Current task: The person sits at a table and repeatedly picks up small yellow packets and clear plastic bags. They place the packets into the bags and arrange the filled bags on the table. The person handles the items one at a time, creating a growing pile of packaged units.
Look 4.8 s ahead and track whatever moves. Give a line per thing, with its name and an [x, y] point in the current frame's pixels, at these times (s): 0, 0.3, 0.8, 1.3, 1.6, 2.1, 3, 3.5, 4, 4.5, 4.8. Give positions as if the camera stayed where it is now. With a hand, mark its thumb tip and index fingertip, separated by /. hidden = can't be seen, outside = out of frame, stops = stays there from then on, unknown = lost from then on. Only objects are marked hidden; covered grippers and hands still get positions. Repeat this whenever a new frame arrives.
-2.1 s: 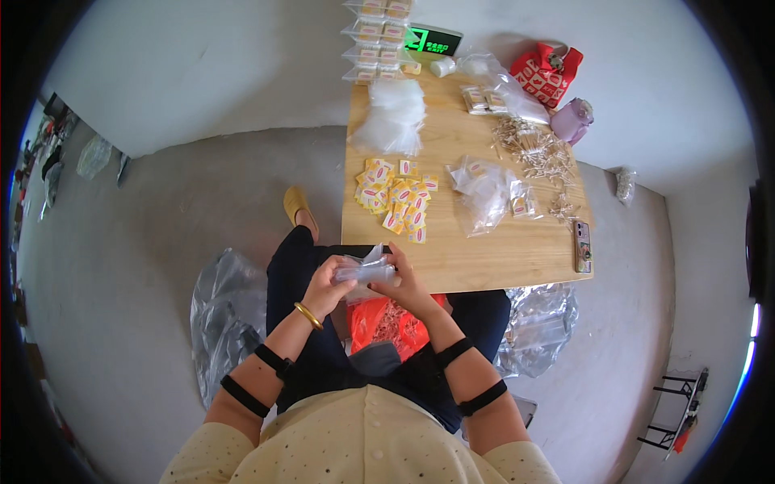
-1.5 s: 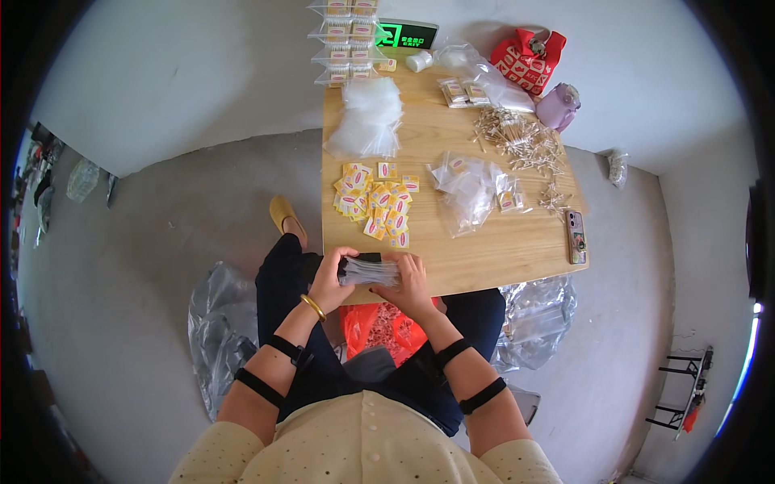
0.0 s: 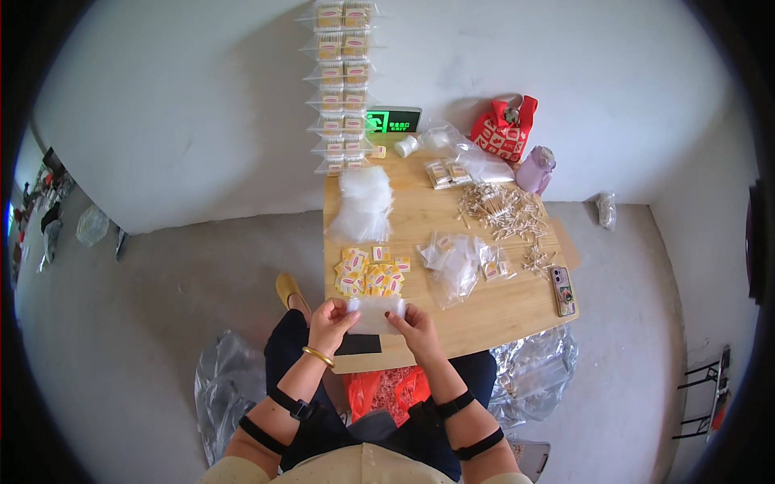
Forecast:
stack of clear plastic bags: [374, 315] [372, 284] [358, 220] [364, 219] stops
small clear plastic bag: hidden hidden hidden hidden hidden [445, 285] [415, 303] [392, 326] [384, 323] [386, 322] [386, 316]
small yellow packet: hidden hidden hidden hidden hidden hidden [409, 306] [396, 323] [386, 320] [370, 321] [372, 315]
left hand: [358, 313]/[350, 308] [353, 283]/[346, 278] [342, 226]/[321, 215] [348, 246]/[335, 218] [341, 251]/[329, 226] [394, 309]/[389, 291] [413, 320]/[413, 311] [378, 331]/[371, 330] [385, 335]/[375, 336] [374, 320]/[368, 321] [378, 313]/[359, 317]
right hand: [388, 314]/[387, 310] [384, 284]/[384, 285] [376, 219]/[386, 217] [389, 219]/[397, 221] [441, 267]/[448, 261] [453, 283]/[457, 272] [425, 317]/[423, 312] [413, 335]/[411, 334] [390, 332]/[393, 333] [408, 334]/[407, 331] [401, 328]/[399, 325]

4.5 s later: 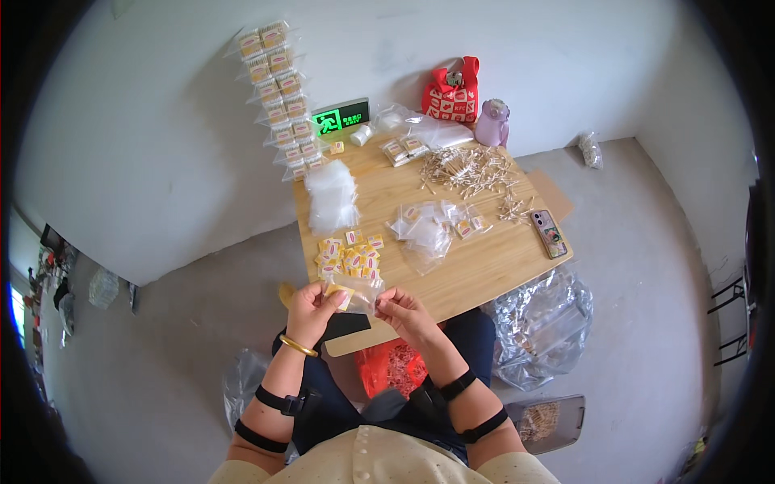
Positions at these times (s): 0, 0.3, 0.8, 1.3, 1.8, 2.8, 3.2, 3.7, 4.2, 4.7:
small clear plastic bag: [356, 294] [354, 289] [354, 288] [344, 289] [341, 293] [324, 309] [341, 328] [352, 323] stops
small yellow packet: [340, 295] [339, 289] [355, 291] [348, 293] [343, 297] [367, 304] hidden hidden hidden hidden
small clear plastic bag: hidden hidden hidden hidden hidden hidden hidden hidden [417, 248] [376, 290]
left hand: [342, 294]/[339, 296] [343, 286]/[327, 293] [347, 279]/[341, 286] [347, 287]/[344, 289] [342, 292]/[338, 296] [326, 310]/[325, 312] [337, 339]/[319, 323] [369, 354]/[357, 322] [360, 330]/[340, 300] [356, 301]/[357, 303]
right hand: [381, 302]/[380, 300] [374, 298]/[372, 296] [371, 296]/[369, 292] [365, 295]/[362, 294] [363, 298]/[359, 297] [367, 301]/[365, 305] [382, 263]/[388, 249] [392, 269]/[390, 242] [411, 253]/[412, 244] [378, 303]/[367, 301]

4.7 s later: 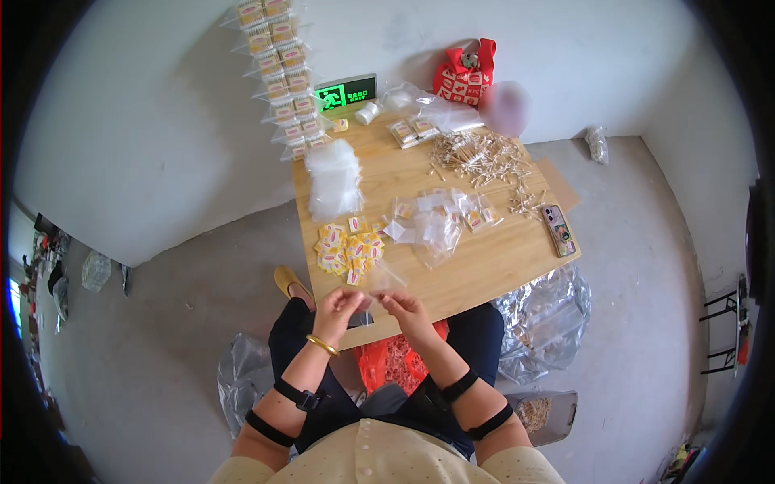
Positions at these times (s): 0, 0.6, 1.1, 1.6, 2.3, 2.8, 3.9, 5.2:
small clear plastic bag: [383, 284] [359, 316] [359, 313] hidden hidden hidden hidden hidden
small clear plastic bag: hidden hidden [405, 234] [368, 300] [360, 313] [360, 315] hidden hidden
small clear plastic bag: hidden hidden hidden hidden [429, 232] [361, 274] [355, 314] hidden
small yellow packet: hidden hidden hidden hidden hidden [365, 271] [385, 264] hidden
left hand: [361, 295]/[361, 297] [343, 308]/[334, 299] [357, 300]/[339, 276] [366, 315]/[362, 287] [353, 316]/[348, 285] [364, 289]/[347, 260] [342, 331]/[343, 309] [378, 281]/[381, 276]
right hand: [384, 298]/[372, 295] [403, 259]/[407, 238] [408, 245]/[408, 239] [376, 286]/[374, 282] [416, 244]/[414, 236] [373, 284]/[370, 289] [387, 261]/[386, 264] [399, 264]/[399, 259]

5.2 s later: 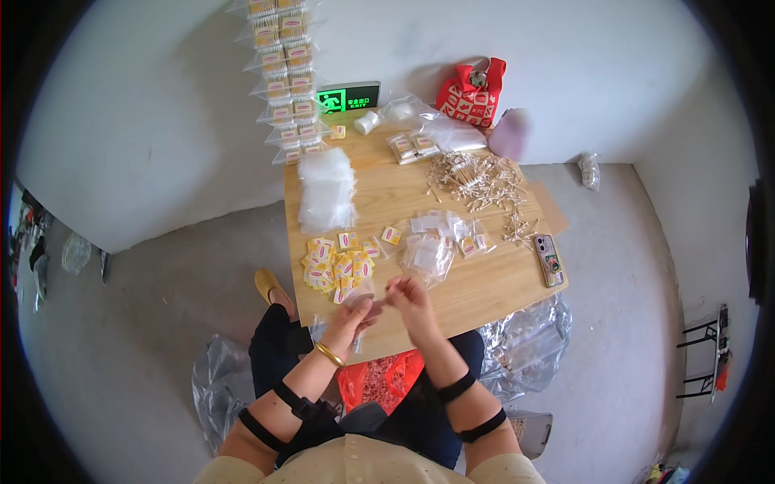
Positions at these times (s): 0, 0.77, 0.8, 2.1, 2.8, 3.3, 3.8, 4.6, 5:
small clear plastic bag: [367, 304] [347, 335] [347, 336] hidden hidden hidden hidden hidden hidden
small clear plastic bag: hidden hidden hidden hidden [425, 258] [387, 280] [346, 328] [353, 328] [353, 328]
left hand: [367, 304]/[370, 298] [349, 352]/[343, 313] [350, 358]/[343, 316] [358, 365]/[329, 315] [357, 355]/[344, 316] [377, 307]/[365, 286] [347, 322]/[345, 316] [361, 358]/[352, 321] [363, 352]/[352, 311]
right hand: [390, 288]/[390, 283] [393, 235]/[394, 220] [394, 236]/[394, 220] [365, 326]/[365, 327] [429, 271]/[431, 256] [411, 285]/[401, 285] [376, 334]/[376, 329] [390, 299]/[392, 291] [387, 303]/[391, 287]

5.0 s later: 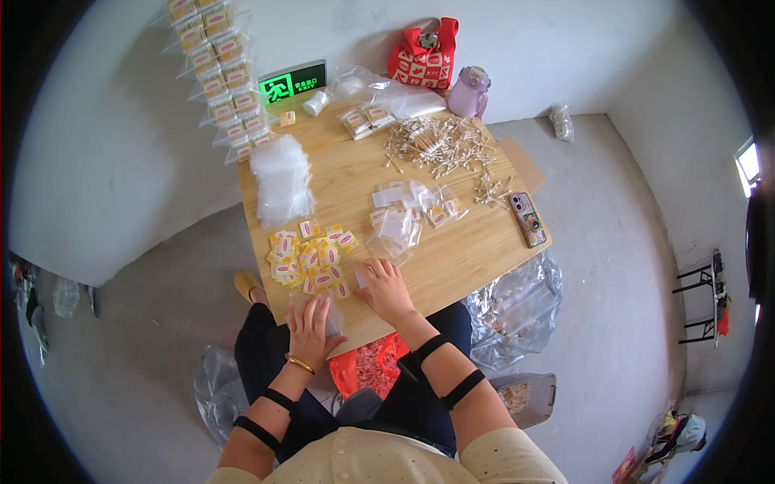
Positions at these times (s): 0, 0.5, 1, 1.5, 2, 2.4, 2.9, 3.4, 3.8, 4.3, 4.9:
small clear plastic bag: hidden hidden hidden [403, 242] [349, 285] [323, 319] [329, 325] hidden hidden hidden hidden
small white-backed packet: hidden hidden hidden hidden [367, 257] [367, 257] [334, 278] [339, 301] [352, 265] hidden hidden
small clear plastic bag: hidden hidden hidden hidden hidden hidden hidden hidden hidden [388, 237] [344, 291]
left hand: [345, 341]/[325, 301] [340, 341]/[314, 294] [340, 343]/[315, 295] [345, 346]/[326, 302] [335, 287]/[336, 285] [311, 313]/[300, 298] [338, 285]/[337, 293] [337, 316]/[333, 304] [304, 320]/[306, 316] [330, 321]/[309, 286] [350, 302]/[338, 279]
right hand: [361, 287]/[362, 270] [366, 292]/[365, 277] [366, 281]/[369, 276] [395, 267]/[399, 257] [370, 294]/[366, 295] [371, 270]/[387, 261] [348, 290]/[349, 292] [341, 287]/[341, 281] [352, 272]/[348, 265] [386, 253]/[390, 232] [362, 302]/[358, 300]

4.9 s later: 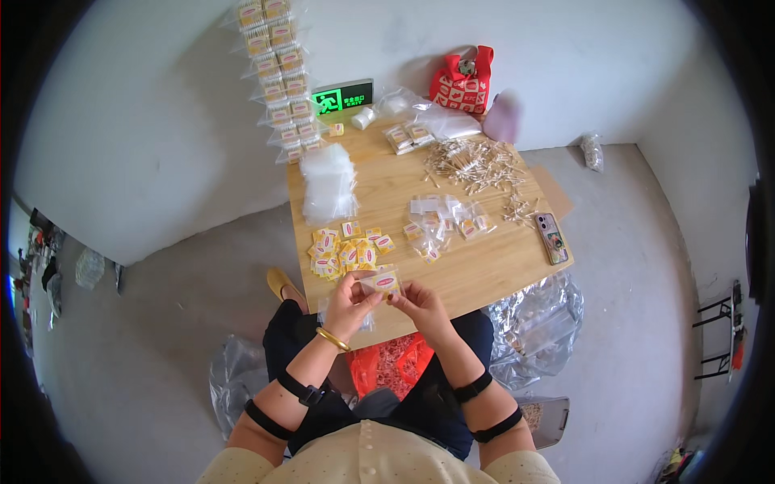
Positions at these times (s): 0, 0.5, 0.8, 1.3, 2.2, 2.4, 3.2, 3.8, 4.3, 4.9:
small clear plastic bag: [378, 284] [366, 301] [346, 311] [352, 313] [331, 305] [331, 305] hidden hidden hidden hidden
small yellow packet: [385, 282] [366, 301] [364, 318] [397, 269] hidden hidden hidden hidden hidden hidden
small clear plastic bag: hidden hidden hidden hidden [391, 267] [385, 285] [379, 290] [371, 317] [361, 308] [352, 311]
left hand: [383, 294]/[374, 274] [383, 318]/[374, 294] [372, 336]/[365, 316] [330, 313]/[335, 303] [394, 289]/[394, 288] [386, 284]/[380, 277] [383, 297]/[381, 303] [364, 316]/[364, 325] [334, 302]/[338, 307] [327, 287]/[312, 286]
right hand: [394, 295]/[390, 294] [382, 310]/[381, 311] [373, 305]/[376, 297] [393, 265]/[400, 261] [417, 273]/[419, 268] [399, 301]/[407, 290] [394, 304]/[387, 305] [390, 310]/[390, 316] [378, 314]/[377, 318] [399, 298]/[396, 302]

